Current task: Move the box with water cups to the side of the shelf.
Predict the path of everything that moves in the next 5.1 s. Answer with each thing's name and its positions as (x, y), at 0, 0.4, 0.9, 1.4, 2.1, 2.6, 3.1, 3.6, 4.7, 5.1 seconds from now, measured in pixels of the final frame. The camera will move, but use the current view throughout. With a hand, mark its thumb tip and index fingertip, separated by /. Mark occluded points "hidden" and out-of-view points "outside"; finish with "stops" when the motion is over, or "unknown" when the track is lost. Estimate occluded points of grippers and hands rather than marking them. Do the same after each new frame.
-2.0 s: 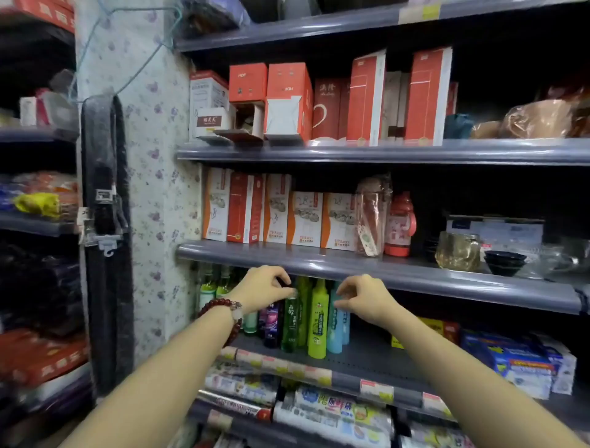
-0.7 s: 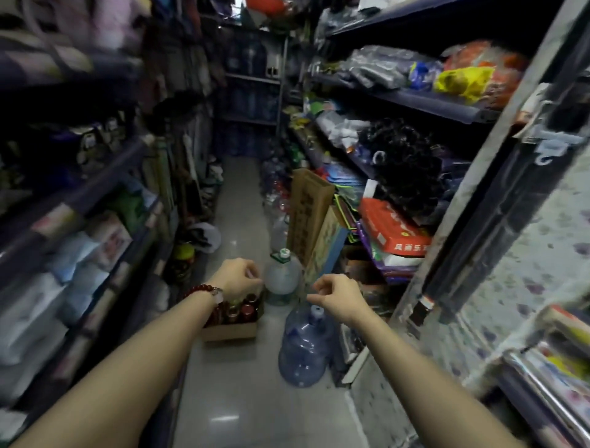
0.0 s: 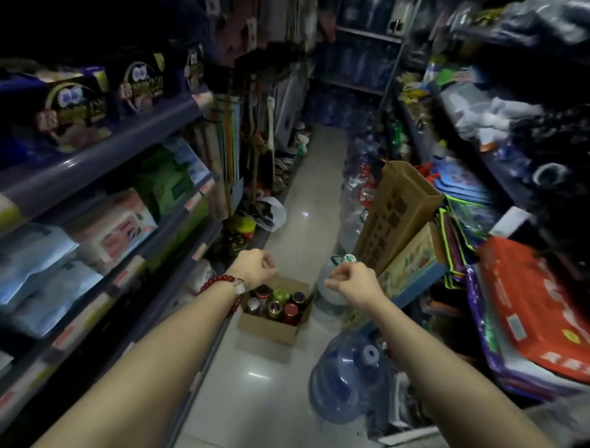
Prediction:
open cardboard box: (275, 312) (275, 312) (275, 312) (275, 312) (273, 310) (273, 312) (274, 313) (289, 288) (378, 365) outside
clear bottle with black and orange lid: (264, 293) (264, 293) (264, 293) (264, 293) (264, 293) (265, 292) (268, 293) (281, 261) (392, 315) outside
gold thermos: (275, 309) (275, 309) (275, 309) (275, 309) (275, 309) (275, 308) (277, 305) (293, 277) (386, 357) outside
green sports bottle: (280, 296) (280, 296) (280, 296) (280, 296) (280, 296) (281, 294) (287, 293) (305, 262) (426, 358) outside
black thermos: (299, 298) (299, 298) (299, 298) (299, 298) (299, 298) (299, 297) (303, 297) (324, 269) (453, 410) outside
clear cup with silver lid: (254, 305) (254, 305) (254, 305) (254, 305) (254, 305) (254, 304) (254, 303) (265, 271) (359, 308) outside
red thermos: (290, 312) (290, 312) (290, 312) (290, 312) (290, 312) (290, 311) (293, 311) (311, 285) (406, 404) outside
left hand: (278, 269)/(271, 268) (279, 229)/(273, 229) (272, 240)/(270, 240) (260, 283)/(254, 276) (257, 288)/(249, 285) (250, 284)/(247, 290) (251, 282)/(249, 286) (262, 252)/(260, 256) (380, 289)/(369, 297) (464, 443)/(442, 443)
right hand: (327, 282)/(331, 278) (313, 237)/(317, 238) (304, 251)/(308, 253) (295, 295)/(305, 291) (300, 303)/(309, 303) (306, 306)/(308, 306) (311, 306)/(311, 307) (335, 278)/(337, 279) (465, 444)/outside outside

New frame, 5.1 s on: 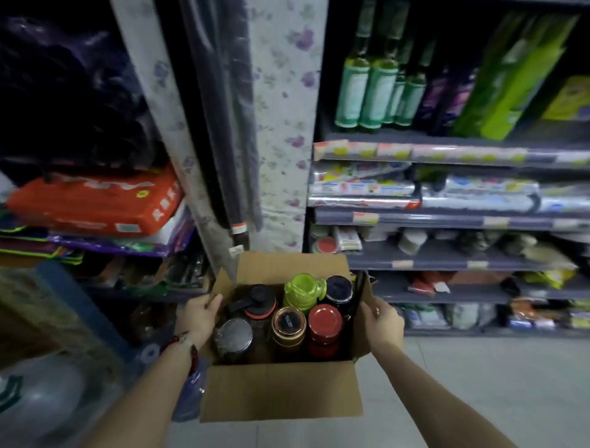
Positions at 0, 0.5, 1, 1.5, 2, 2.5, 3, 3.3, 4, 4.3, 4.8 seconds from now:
open cardboard box: (288, 334) (419, 341) (548, 351) outside outside outside outside (572, 333) (465, 380) (422, 415) outside
clear bottle with black and orange lid: (259, 303) (405, 301) (547, 307) outside outside outside (589, 306) (542, 325) (435, 405) outside outside
gold thermos: (289, 327) (421, 333) (551, 348) outside outside outside outside (553, 330) (445, 378) (403, 412) outside
green sports bottle: (303, 291) (451, 306) outside outside outside outside outside (549, 296) (425, 347) (379, 387) (307, 434)
black thermos: (337, 290) (484, 324) outside outside outside outside outside (546, 281) (413, 315) (369, 348) (302, 395)
clear cup with silver lid: (234, 338) (373, 320) (497, 308) (589, 329) outside outside outside (570, 362) (479, 442) outside outside
red thermos: (324, 327) (459, 350) outside outside outside outside outside (569, 313) (448, 341) (405, 373) (329, 414)
left hand: (219, 296)/(220, 312) (363, 279)/(356, 296) (509, 272)/(496, 278) outside/(589, 301) outside (581, 266)/(571, 276) (558, 310)/(555, 319) (520, 336)/(522, 343) outside outside outside
right hand: (367, 305)/(364, 305) (523, 350)/(521, 347) outside outside outside outside outside (582, 278)/(569, 275) (438, 300)/(426, 297) (389, 328)/(379, 326) (318, 374)/(312, 373)

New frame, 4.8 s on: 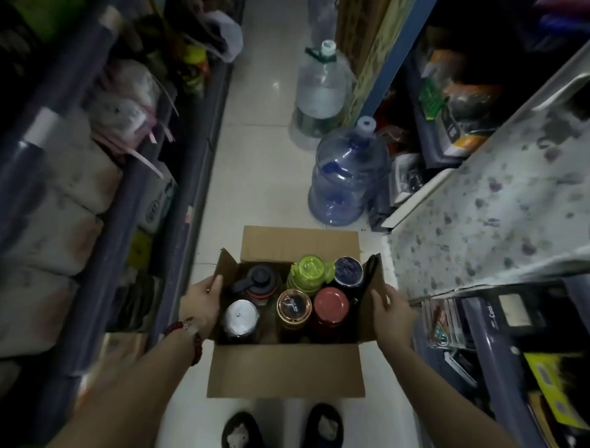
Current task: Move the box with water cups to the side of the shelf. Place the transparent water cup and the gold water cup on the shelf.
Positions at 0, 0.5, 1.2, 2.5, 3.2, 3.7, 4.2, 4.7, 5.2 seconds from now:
open cardboard box: (293, 312) (274, 301) (271, 301) (267, 306) (267, 306) (267, 306) hidden hidden hidden
clear bottle with black and orange lid: (262, 283) (254, 286) (246, 286) (249, 285) (250, 247) (357, 49) hidden hidden hidden
gold thermos: (293, 309) (276, 301) (277, 308) (276, 305) (299, 246) (465, 91) hidden hidden hidden
green sports bottle: (310, 273) (285, 275) (275, 283) (275, 283) (275, 283) (275, 283) hidden hidden hidden
black thermos: (348, 272) (311, 273) (305, 277) (305, 277) (305, 277) (305, 277) hidden hidden hidden
red thermos: (331, 308) (300, 297) (299, 302) (299, 302) (299, 302) (299, 302) hidden hidden hidden
left hand: (220, 276)/(222, 280) (221, 282)/(223, 286) (214, 285)/(215, 289) (255, 287)/(251, 269) (263, 233)/(253, 208) outside unknown
right hand: (377, 292)/(376, 287) (330, 284)/(329, 279) (328, 290)/(331, 291) (262, 315)/(275, 292) (281, 254)/(307, 219) (449, 27)/outside unknown

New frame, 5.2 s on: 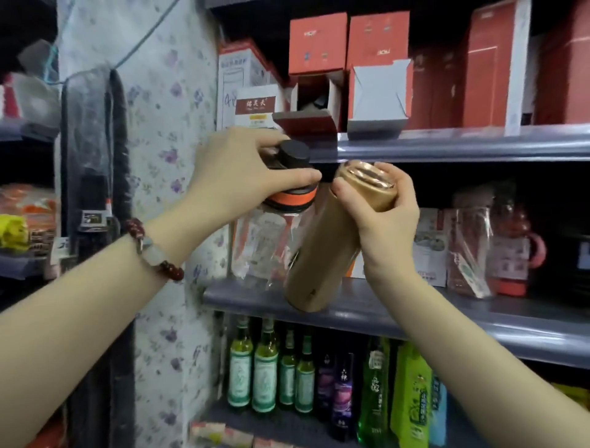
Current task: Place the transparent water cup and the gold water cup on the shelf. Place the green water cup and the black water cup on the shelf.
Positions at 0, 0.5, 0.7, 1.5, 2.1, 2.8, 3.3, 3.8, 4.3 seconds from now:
clear bottle with black and orange lid: (275, 217) (305, 229) (312, 230) (303, 230) (298, 234) (257, 234) (255, 233) (259, 235) hidden
gold thermos: (336, 236) (360, 222) (361, 235) (348, 235) (342, 237) (295, 236) (294, 235) (301, 236) hidden
left hand: (322, 168)/(305, 152) (336, 190)/(323, 175) (346, 192)/(330, 176) (310, 204)/(304, 184) (312, 248)/(291, 218) (267, 238)/(249, 223) (254, 237)/(229, 220) (206, 312)/(199, 302) outside
right hand: (336, 184)/(369, 165) (351, 184)/(387, 163) (355, 195)/(390, 174) (330, 209)/(371, 171) (318, 252)/(350, 218) (275, 246)/(304, 229) (277, 248)/(313, 223) (223, 326)/(227, 308) outside

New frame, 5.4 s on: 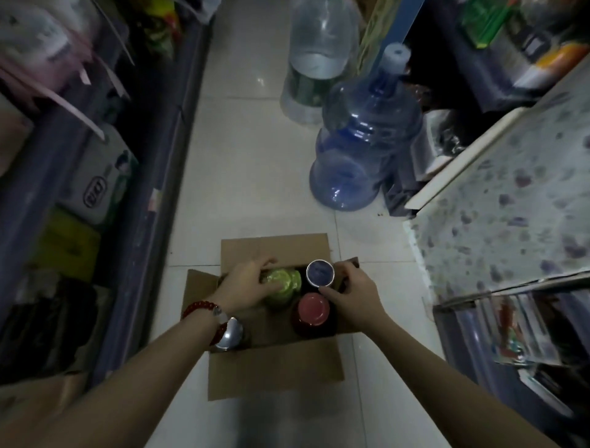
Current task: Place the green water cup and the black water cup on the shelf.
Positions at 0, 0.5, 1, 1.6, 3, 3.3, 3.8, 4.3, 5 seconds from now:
green sports bottle: (282, 285) (282, 284) (272, 285) (296, 240) hidden hidden hidden hidden hidden
black thermos: (320, 274) (319, 274) (319, 273) (360, 242) hidden hidden hidden hidden hidden
left hand: (283, 285)/(277, 261) (297, 297)/(287, 260) (287, 291)/(277, 259) (315, 247)/(291, 202) unknown
right hand: (319, 291)/(328, 273) (310, 275)/(327, 254) (303, 281)/(327, 258) (335, 253)/(367, 223) unknown

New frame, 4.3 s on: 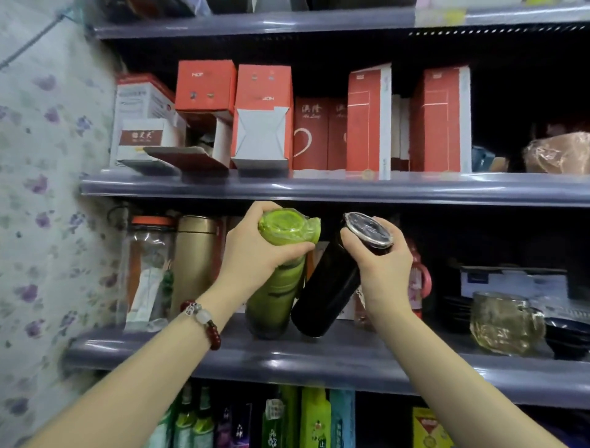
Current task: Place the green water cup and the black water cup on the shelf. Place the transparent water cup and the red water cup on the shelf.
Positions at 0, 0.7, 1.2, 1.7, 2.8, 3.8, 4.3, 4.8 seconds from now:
green sports bottle: (279, 272) (270, 271) (258, 270) (247, 270) (246, 269) hidden hidden hidden
black thermos: (337, 275) (313, 281) (301, 280) (284, 278) (287, 277) hidden hidden hidden
left hand: (312, 249)/(286, 213) (287, 282)/(268, 234) (270, 292)/(248, 256) (265, 274)/(232, 256) (243, 312)/(224, 280) unknown
right hand: (340, 233)/(368, 218) (297, 279)/(317, 251) (284, 292)/(305, 259) (269, 289)/(284, 258) (285, 305)/(299, 283) outside unknown

